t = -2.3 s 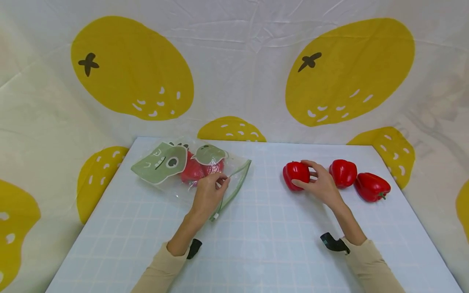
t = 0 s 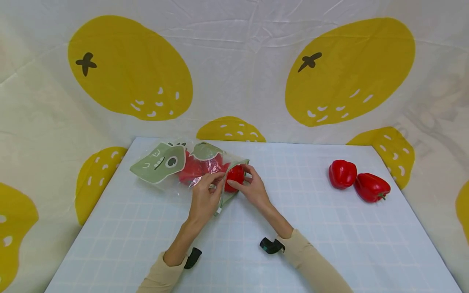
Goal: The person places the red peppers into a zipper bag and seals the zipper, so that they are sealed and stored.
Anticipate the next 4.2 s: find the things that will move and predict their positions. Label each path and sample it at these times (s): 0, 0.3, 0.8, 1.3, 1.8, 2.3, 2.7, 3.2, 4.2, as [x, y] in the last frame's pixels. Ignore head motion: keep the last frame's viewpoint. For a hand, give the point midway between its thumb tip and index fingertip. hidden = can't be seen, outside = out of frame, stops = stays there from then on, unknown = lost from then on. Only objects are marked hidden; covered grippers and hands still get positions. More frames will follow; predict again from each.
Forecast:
red bell pepper: [233, 177] [230, 176] [223, 174] [218, 171] [213, 168] stops
right hand: [234, 173] [232, 172] [229, 172] [224, 173] [222, 170] [226, 173] [234, 176] [248, 176] [284, 170]

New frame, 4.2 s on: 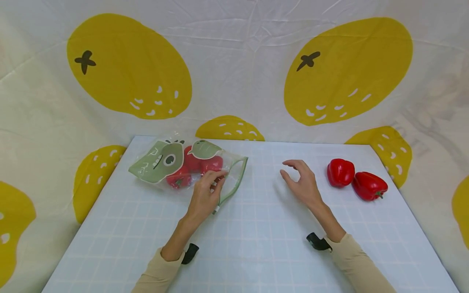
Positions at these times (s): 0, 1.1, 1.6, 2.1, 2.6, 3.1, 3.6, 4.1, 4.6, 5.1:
red bell pepper: [341, 173] [341, 173] [339, 171] [338, 172] [338, 172] [333, 171] [317, 171] [294, 173] [269, 176] [249, 178]
right hand: [283, 168] [329, 160] [337, 164] [340, 167] [340, 167] [335, 167] [319, 167] [297, 167] [272, 169] [250, 172]

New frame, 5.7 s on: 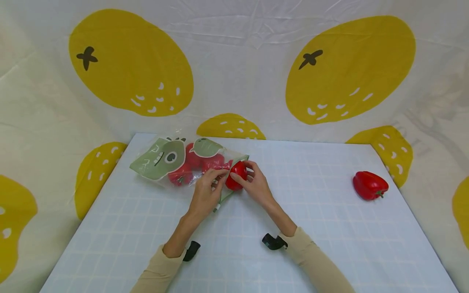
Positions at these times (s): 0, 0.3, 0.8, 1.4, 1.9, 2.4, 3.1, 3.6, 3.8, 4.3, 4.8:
red bell pepper: [236, 175] [234, 175] [230, 176] [224, 177] [218, 174] [207, 174] stops
right hand: [237, 169] [235, 168] [233, 171] [230, 174] [227, 176] [221, 179] [241, 182] [262, 177] [272, 174] [299, 169] [326, 167]

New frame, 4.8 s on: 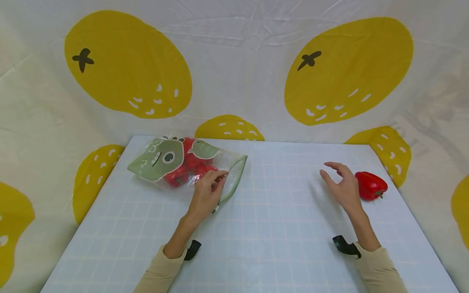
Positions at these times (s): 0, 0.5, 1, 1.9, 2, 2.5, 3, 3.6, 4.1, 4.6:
long red bell pepper: [369, 186] [369, 186] [368, 185] [368, 186] [366, 184] [353, 179] [334, 173] [311, 169] [286, 172] [266, 173]
right hand: [325, 168] [349, 170] [369, 177] [375, 184] [374, 183] [362, 177] [345, 170] [322, 166] [295, 169] [273, 171]

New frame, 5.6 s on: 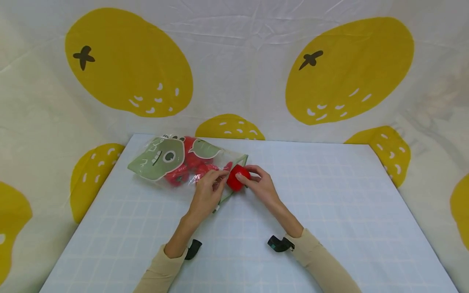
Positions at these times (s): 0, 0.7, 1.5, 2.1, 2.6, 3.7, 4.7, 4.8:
long red bell pepper: [236, 177] [231, 171] [222, 169] [220, 168] [225, 167] stops
left hand: [228, 179] [228, 179] [229, 179] [229, 178] [230, 181] [223, 195] [209, 218] [209, 220]
right hand: [241, 171] [236, 169] [230, 170] [230, 171] [236, 172] [237, 191] [220, 217] [218, 219]

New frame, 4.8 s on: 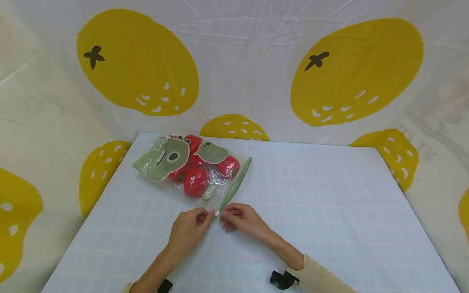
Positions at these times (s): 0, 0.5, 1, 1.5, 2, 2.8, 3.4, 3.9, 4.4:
right hand: [220, 218] [214, 218] [215, 218] [217, 212] [221, 205] [229, 189] [236, 175] [240, 167] [244, 156]

